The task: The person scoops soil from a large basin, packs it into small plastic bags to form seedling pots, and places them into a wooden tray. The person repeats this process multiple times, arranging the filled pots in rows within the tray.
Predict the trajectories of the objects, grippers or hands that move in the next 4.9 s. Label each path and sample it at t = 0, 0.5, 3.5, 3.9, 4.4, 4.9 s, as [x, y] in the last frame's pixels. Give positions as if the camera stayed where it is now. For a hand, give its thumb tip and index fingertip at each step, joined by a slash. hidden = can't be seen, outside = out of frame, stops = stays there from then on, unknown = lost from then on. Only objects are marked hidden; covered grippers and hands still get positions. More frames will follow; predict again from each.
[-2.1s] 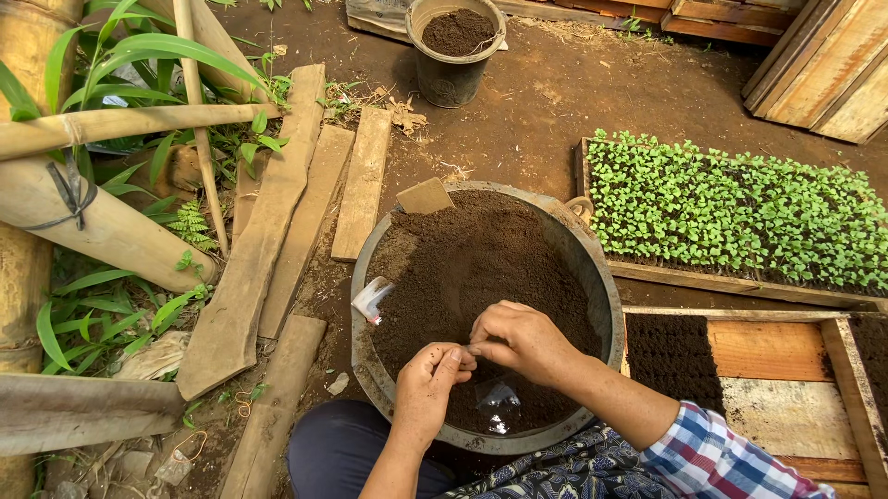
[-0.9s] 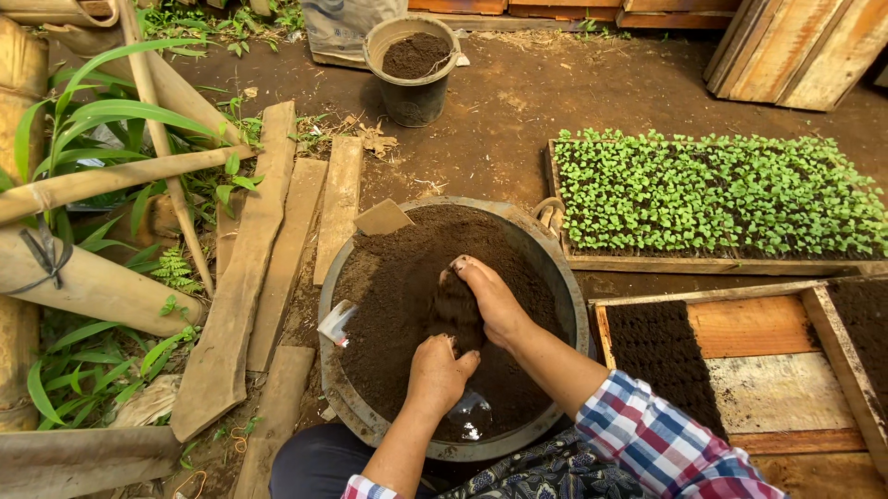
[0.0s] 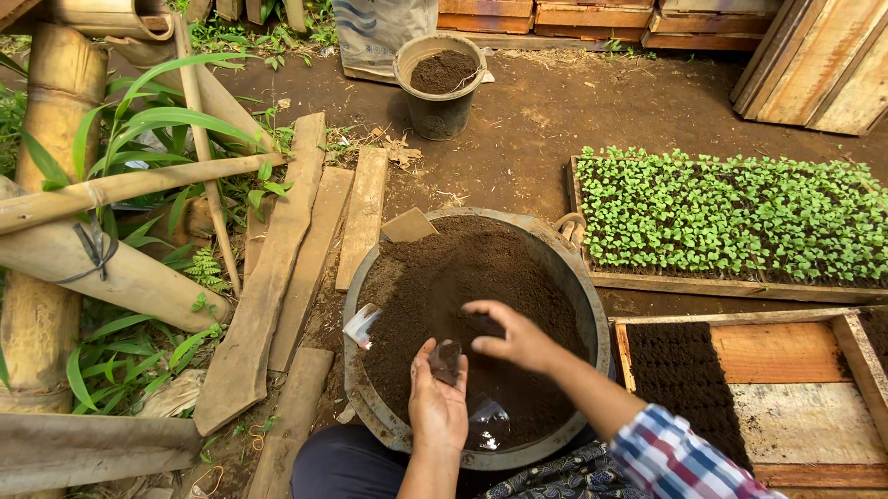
small clear plastic seedling bag: [445, 362] [421, 351] hidden hidden hidden hidden
small clear plastic seedling bag: hidden hidden hidden hidden [443, 377] [492, 378]
left hand: [419, 359]/[429, 343] [373, 351]/[409, 333] [455, 407]/[448, 376] [441, 406]/[449, 402] [421, 369]/[430, 361] [507, 392]/[456, 341]
right hand: [475, 344]/[467, 309] [451, 335]/[441, 315] [573, 258]/[578, 218] [400, 304]/[405, 275] [462, 318]/[446, 314] [492, 379]/[506, 381]

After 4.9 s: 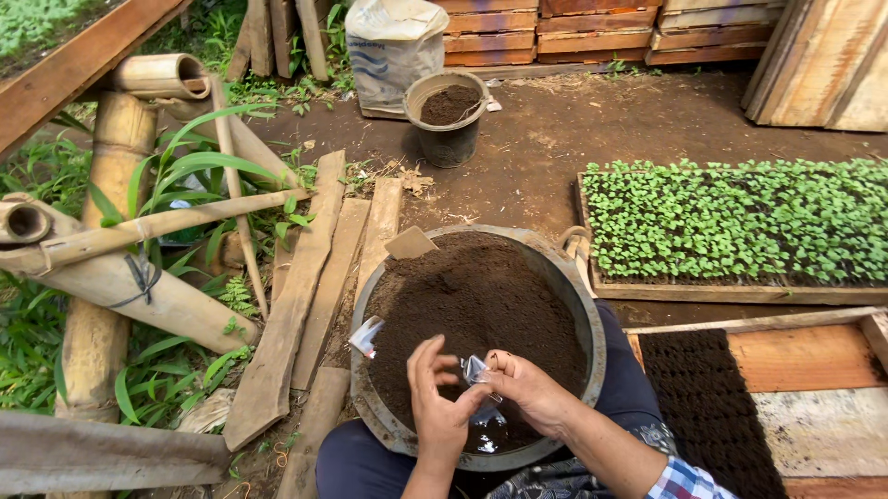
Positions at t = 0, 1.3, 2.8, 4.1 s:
small clear plastic seedling bag: [476, 374] [475, 336] [434, 326] hidden
left hand: [487, 383]/[441, 340] [481, 344]/[483, 337] [390, 323]/[426, 314] [416, 328]/[429, 325]
right hand: [478, 376]/[492, 379] [490, 258]/[463, 266] [456, 322]/[442, 304] [505, 370]/[508, 329]

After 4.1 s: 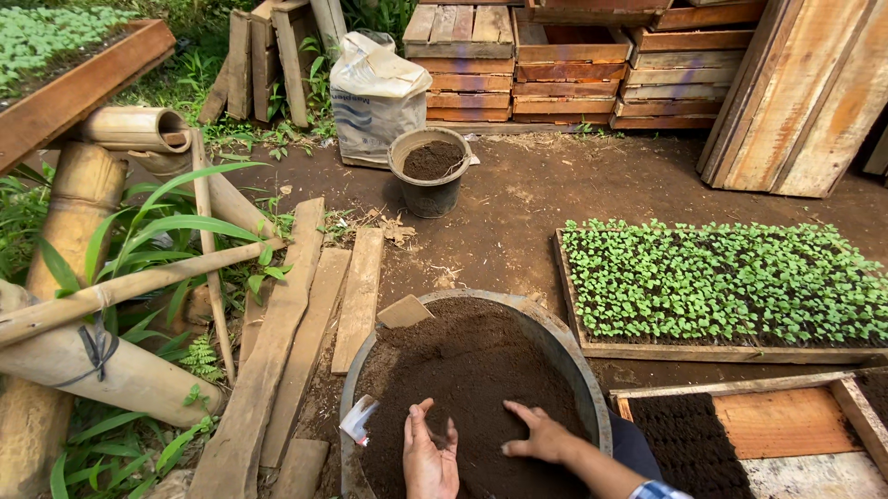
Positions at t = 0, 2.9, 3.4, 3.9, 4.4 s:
small clear plastic seedling bag: hidden hidden outside outside [473, 479]
left hand: [413, 410]/[425, 404] [467, 455]/[460, 458] [438, 497]/[437, 489] [466, 493]/[466, 468] [481, 468]/[457, 458]
right hand: [504, 452]/[504, 402] [658, 350]/[673, 323] outside/[486, 494] [476, 473]/[477, 477] [473, 470]/[483, 475]

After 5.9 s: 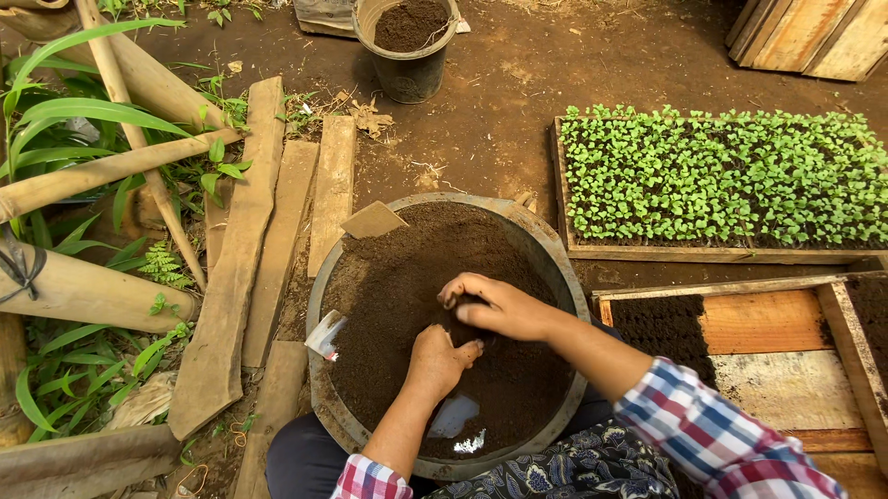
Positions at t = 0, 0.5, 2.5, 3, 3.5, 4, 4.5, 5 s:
small clear plastic seedling bag: [462, 337] [442, 336] [718, 305] [706, 307] hidden hidden hidden hidden
small clear plastic seedling bag: hidden hidden hidden hidden [479, 393] [460, 392] [441, 383] [435, 359]
left hand: [477, 345]/[470, 355] [413, 334]/[427, 316] unknown
right hand: [461, 311]/[450, 303] [453, 336]/[448, 308] [711, 309]/[720, 308] [698, 310]/[714, 302] [549, 300]/[534, 269] [454, 376]/[461, 384] [444, 379]/[452, 374] [461, 279]/[440, 292]

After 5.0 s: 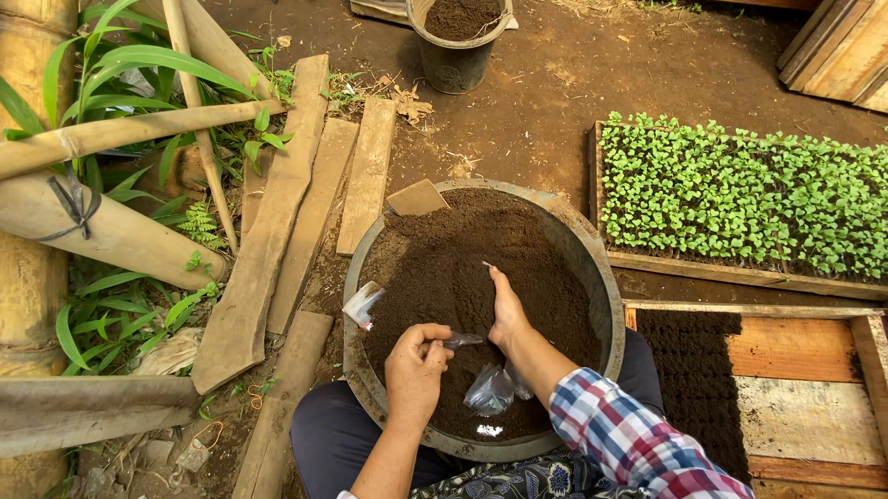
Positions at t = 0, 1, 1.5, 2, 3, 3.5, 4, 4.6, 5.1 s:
small clear plastic seedling bag: [462, 340] [475, 319] [412, 323] [437, 314] [754, 305] [734, 325] [745, 321] stops
clear plastic packet with white label: hidden hidden hidden hidden [522, 366] [511, 370] [501, 373] [561, 332] [561, 332]
left hand: [436, 346]/[449, 335] [453, 312]/[457, 291] [371, 314]/[400, 302] [383, 309]/[427, 296] [502, 360]/[524, 315] unknown
right hand: [491, 267]/[469, 278] [487, 327]/[488, 316] [455, 309]/[453, 286] [453, 301]/[450, 293] [747, 305]/[756, 303] [733, 327]/[736, 323] [700, 283]/[714, 259] [504, 355]/[504, 361] [496, 349]/[505, 359]

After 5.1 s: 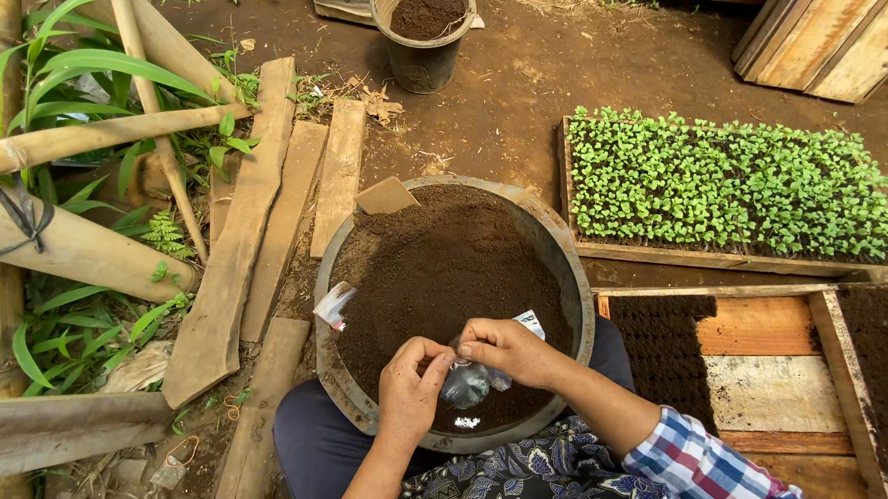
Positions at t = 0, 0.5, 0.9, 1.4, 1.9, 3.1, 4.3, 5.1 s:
small clear plastic seedling bag: [459, 366] [451, 364] [442, 349] [443, 341] [411, 329] [443, 319] [417, 313] [405, 312]
left hand: [448, 354]/[449, 361] [475, 374]/[440, 360] [430, 345]/[435, 345] [417, 355]/[445, 359] [402, 335]/[401, 331] [430, 306]/[437, 286] [378, 307]/[406, 289] [349, 316]/[392, 301]
right hand: [459, 350]/[468, 359] [452, 345]/[460, 350] [445, 335]/[449, 346] [446, 328]/[449, 334] [456, 274]/[453, 262] [447, 324]/[449, 312] [439, 331]/[418, 309] [423, 306]/[410, 289]

